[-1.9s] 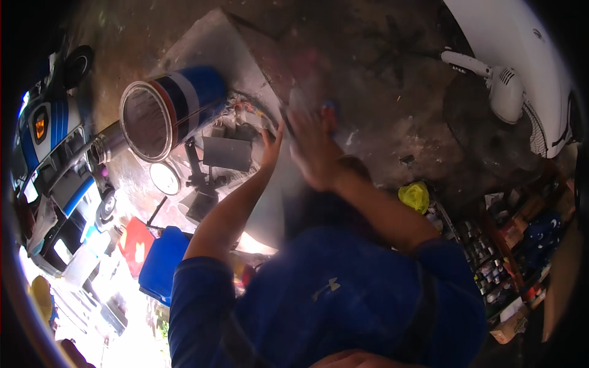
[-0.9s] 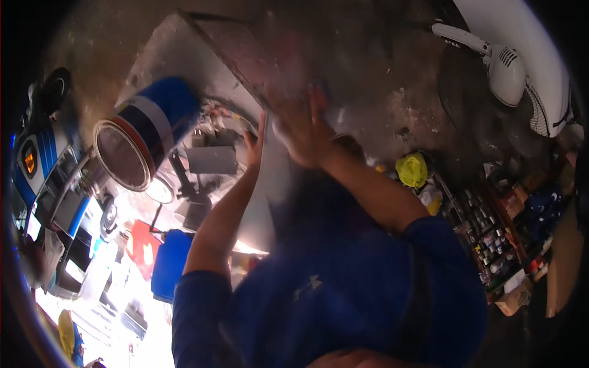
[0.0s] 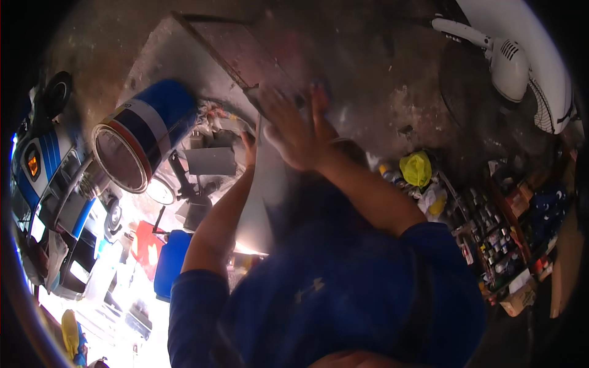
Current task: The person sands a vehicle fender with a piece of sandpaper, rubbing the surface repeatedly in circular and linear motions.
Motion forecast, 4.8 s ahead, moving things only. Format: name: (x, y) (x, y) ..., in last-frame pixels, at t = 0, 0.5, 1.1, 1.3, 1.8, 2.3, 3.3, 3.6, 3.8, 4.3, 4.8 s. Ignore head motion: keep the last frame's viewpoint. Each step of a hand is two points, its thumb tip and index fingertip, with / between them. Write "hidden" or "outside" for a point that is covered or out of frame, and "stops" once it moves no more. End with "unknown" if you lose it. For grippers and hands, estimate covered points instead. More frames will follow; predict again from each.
gray fender panel: (267, 179) (263, 177) (267, 178) (274, 152) (271, 170) (264, 170) (258, 145) (267, 165) (273, 151) (260, 148) (257, 157)
piece of sandpaper: (269, 120) (264, 150) (263, 174) (262, 182) (274, 110) (273, 151) (297, 64) (306, 69) (319, 65) (265, 157) (266, 136)
left hand: (260, 133)/(254, 114) (260, 134)/(253, 117) (261, 134)/(253, 117) (263, 134)/(255, 118) (260, 128)/(252, 111) (259, 132)/(251, 116) (240, 130)/(231, 133) (296, 130)/(284, 96) (300, 145)/(294, 105) (285, 188)/(246, 155) (284, 179)/(232, 162)
right hand: (273, 157)/(269, 121) (276, 187)/(263, 149) (275, 199)/(257, 169) (275, 206)/(257, 176) (272, 140)/(266, 107) (276, 166)/(269, 136) (307, 58)/(296, 57) (317, 66)/(298, 68) (330, 66)/(311, 67) (275, 178)/(263, 152) (271, 154)/(266, 128)

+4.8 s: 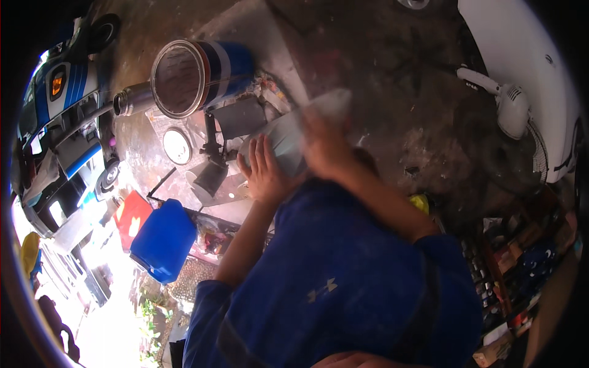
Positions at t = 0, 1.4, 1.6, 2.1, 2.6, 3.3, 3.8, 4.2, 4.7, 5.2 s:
gray fender panel: (287, 141) (296, 133) (296, 130) (295, 133) (292, 132) (302, 128) (295, 129) (290, 131) (283, 133) (286, 128)
piece of sandpaper: (302, 124) (328, 105) (313, 134) (330, 98) (322, 105) (346, 96) (344, 127) (335, 126) (326, 98) (330, 89)
left hand: (304, 169)/(263, 137) (298, 172)/(266, 132) (294, 171)/(264, 133) (291, 163)/(267, 131) (292, 165)/(266, 131) (295, 176)/(270, 128) (285, 178)/(260, 130) (285, 179)/(256, 133) (280, 179)/(251, 133) unknown
right hand: (301, 141)/(303, 118) (311, 123)/(330, 102) (300, 145)/(323, 121) (320, 102)/(335, 91) (318, 101)/(332, 90) (338, 113)/(347, 92) (345, 128)/(335, 110) (342, 124)/(333, 104) (316, 118)/(331, 98) (323, 106)/(332, 86)

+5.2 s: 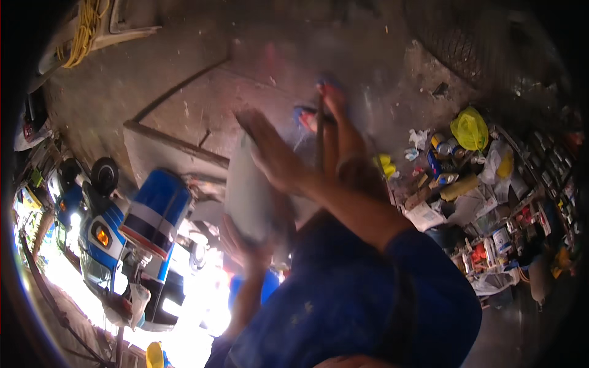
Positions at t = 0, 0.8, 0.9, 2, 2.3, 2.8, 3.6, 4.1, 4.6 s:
gray fender panel: (252, 184) (252, 174) (250, 172) (257, 182) (256, 183) (257, 185) (253, 170) (260, 180) (252, 168)
piece of sandpaper: (247, 127) (242, 201) (239, 201) (260, 123) (262, 126) (255, 120) (251, 192) (252, 108) (234, 183)
right hand: (251, 153)/(249, 119) (252, 206)/(244, 174) (249, 193)/(244, 160) (261, 142)/(264, 109) (259, 143)/(270, 114) (250, 141)/(259, 108) (258, 211)/(251, 180) (245, 145)/(248, 110) (243, 199)/(233, 171)

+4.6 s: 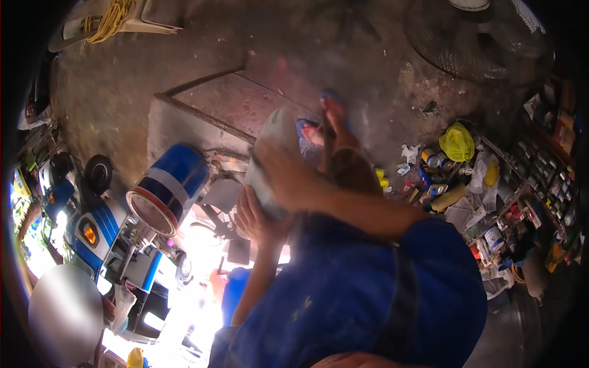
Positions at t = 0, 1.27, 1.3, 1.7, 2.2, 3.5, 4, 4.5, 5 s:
gray fender panel: (274, 152) (273, 168) (273, 171) (291, 179) (291, 188) (277, 178) stops
piece of sandpaper: (258, 161) (307, 92) (306, 94) (303, 91) (300, 103) (279, 151) (283, 144) (282, 143) (286, 125)
left hand: (296, 207)/(248, 187) (305, 148)/(281, 122) (303, 141)/(285, 114) (301, 131)/(296, 113) (298, 138)/(291, 113) (297, 206)/(253, 185) stops
right hand: (264, 178)/(259, 150) (310, 78)/(297, 85) (310, 81)/(293, 92) (315, 75)/(295, 79) (311, 91)/(290, 96) (278, 160)/(279, 137) (285, 151)/(287, 124) (278, 157)/(283, 130) (282, 143)/(293, 121)

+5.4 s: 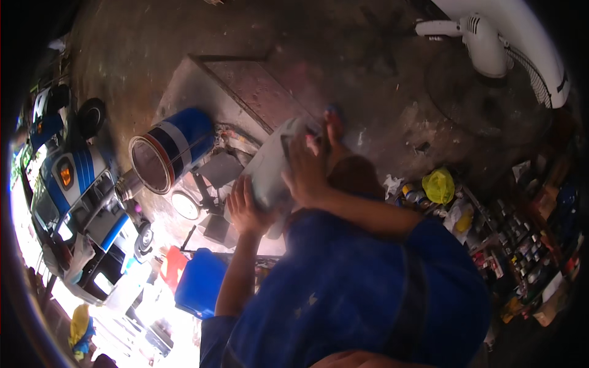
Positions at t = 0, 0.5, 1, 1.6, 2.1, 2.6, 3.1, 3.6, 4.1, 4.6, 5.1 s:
piece of sandpaper: (288, 150) (290, 117) (288, 121) (287, 131) (295, 135) (306, 111) (322, 143) (304, 123) (278, 173) (301, 118) (264, 178)
left hand: (283, 201)/(246, 174) (281, 202)/(243, 173) (279, 201)/(243, 174) (279, 201)/(243, 173) (278, 204)/(240, 175) (282, 213)/(251, 181) (279, 210)/(246, 178) (280, 209)/(247, 177) (278, 204)/(244, 175) (278, 200)/(248, 172) (268, 199)/(250, 175)
right hand: (285, 172)/(292, 143) (284, 141)/(290, 116) (282, 135)/(286, 112) (285, 150)/(290, 125) (293, 144)/(294, 121) (314, 132)/(312, 117) (324, 145)/(320, 120) (290, 145)/(303, 120) (273, 188)/(286, 157) (284, 145)/(294, 119) (275, 174)/(283, 146)

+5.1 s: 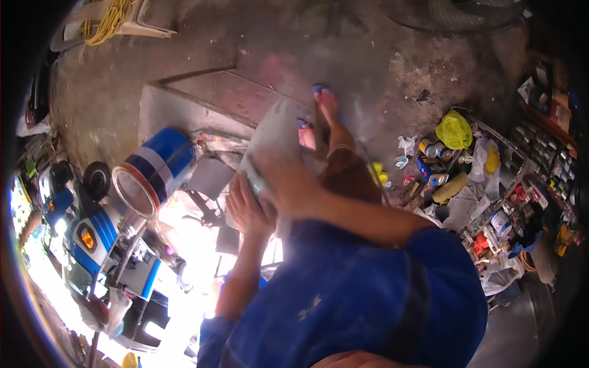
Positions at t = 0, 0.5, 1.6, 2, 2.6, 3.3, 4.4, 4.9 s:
gray fender panel: (271, 152) (276, 165) (262, 172) (272, 169) (282, 180) (277, 170) (275, 162) (283, 166)
piece of sandpaper: (258, 172) (287, 105) (269, 142) (296, 115) (346, 119) (317, 135) (331, 81) (364, 80)
left hand: (267, 192)/(241, 173) (266, 187)/(248, 168) (245, 203)/(229, 180) (249, 194)/(230, 179) (299, 137)/(302, 104) (300, 201)/(264, 178) (314, 151)/(277, 125) (267, 153)/(246, 144)
right hand: (269, 165)/(266, 132) (282, 127)/(288, 103) (280, 117)/(288, 104) (290, 124)/(294, 104) (345, 125)/(340, 106) (308, 134)/(310, 108) (325, 77)/(327, 79) (366, 68)/(358, 76)

